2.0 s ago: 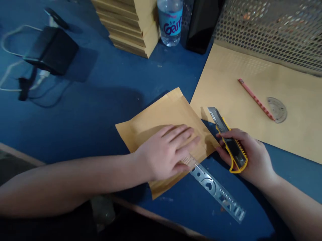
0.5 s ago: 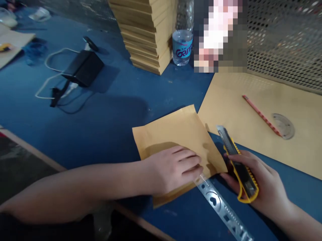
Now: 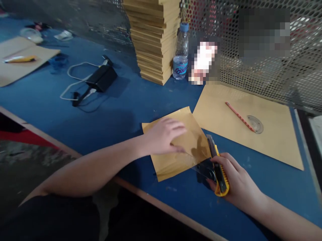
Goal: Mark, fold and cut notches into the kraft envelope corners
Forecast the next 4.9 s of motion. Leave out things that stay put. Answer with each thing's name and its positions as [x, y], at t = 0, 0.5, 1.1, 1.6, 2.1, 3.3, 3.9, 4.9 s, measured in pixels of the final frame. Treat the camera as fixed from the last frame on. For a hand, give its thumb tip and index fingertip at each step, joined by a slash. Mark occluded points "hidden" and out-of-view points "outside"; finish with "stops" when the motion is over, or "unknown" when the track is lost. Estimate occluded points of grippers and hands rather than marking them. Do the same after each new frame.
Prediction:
creased kraft paper sheet: [175, 143] [179, 145] [174, 128] [175, 131] stops
clear plastic stencil ruler: [202, 167] [202, 167] [202, 167] [207, 161] [206, 161] stops
yellow and black utility knife: [218, 167] [231, 152] [224, 155] [221, 158] [220, 156] stops
left hand: [184, 148]/[185, 132] [172, 116]/[178, 117] [186, 104]/[192, 101] [190, 183]/[196, 163] [183, 191]/[193, 164] [186, 186]/[193, 163] [185, 187]/[193, 163] [185, 188]/[193, 163]
right hand: [211, 174]/[211, 161] [222, 162]/[224, 150] [217, 167]/[219, 154] [215, 166]/[215, 156] [215, 163]/[213, 154] stops

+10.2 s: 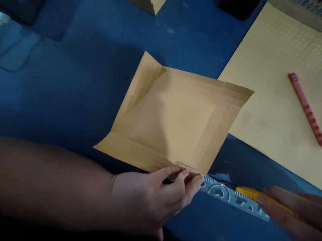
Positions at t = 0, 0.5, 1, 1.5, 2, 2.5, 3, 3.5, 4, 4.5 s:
creased kraft paper sheet: [172, 118] [172, 118] [172, 118] [172, 118] [170, 124] [169, 125] [169, 127] [169, 127] [169, 127] [170, 125]
clear plastic stencil ruler: [221, 192] [221, 206] outside outside stops
yellow and black utility knife: hidden [265, 159] [276, 150] [286, 141] stops
small kraft paper scrap: hidden hidden hidden hidden [194, 163] [207, 182] [211, 185] [209, 184] [211, 181] [208, 177]
left hand: [164, 236]/[194, 188] [173, 216]/[191, 198] [180, 209]/[196, 184] [171, 222]/[192, 187] [170, 210]/[191, 176] [170, 214]/[189, 178] [171, 212]/[187, 181] [170, 213]/[188, 181] [171, 216]/[189, 182] [177, 238]/[191, 200]

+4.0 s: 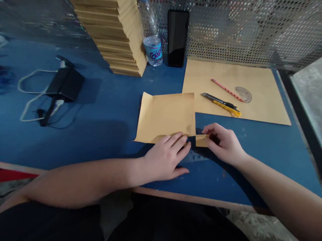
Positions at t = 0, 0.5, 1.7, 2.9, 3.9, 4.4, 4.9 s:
creased kraft paper sheet: [167, 118] [167, 117] [167, 117] [173, 114] [180, 124] [178, 122] [157, 120]
clear plastic stencil ruler: [197, 156] [197, 156] [197, 156] [197, 156] [197, 156] [217, 156] [208, 146]
small kraft paper scrap: [202, 141] [200, 139] [193, 145] [148, 80] stops
left hand: [189, 169]/[190, 144] [192, 159]/[191, 143] [183, 139]/[185, 140] [147, 105]/[153, 102] [155, 116]/[143, 119] [182, 154]/[189, 154] [176, 143]/[188, 143]
right hand: [206, 139]/[204, 135] [202, 139]/[200, 133] [197, 153]/[195, 138] [199, 138]/[194, 127] [210, 122]/[209, 104] [220, 154]/[213, 146] unknown

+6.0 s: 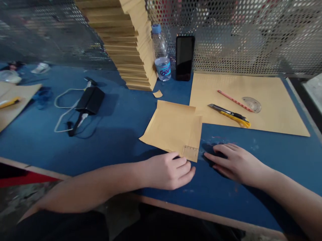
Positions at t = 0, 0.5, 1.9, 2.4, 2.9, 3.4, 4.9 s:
left hand: [187, 174]/[193, 167] [189, 180]/[196, 163] [188, 175]/[193, 161] [187, 175]/[193, 161] [187, 178]/[193, 162] [187, 179]/[193, 162] [187, 183]/[195, 163]
right hand: [215, 162]/[204, 155] [216, 161]/[206, 157] [217, 161]/[208, 159] stops

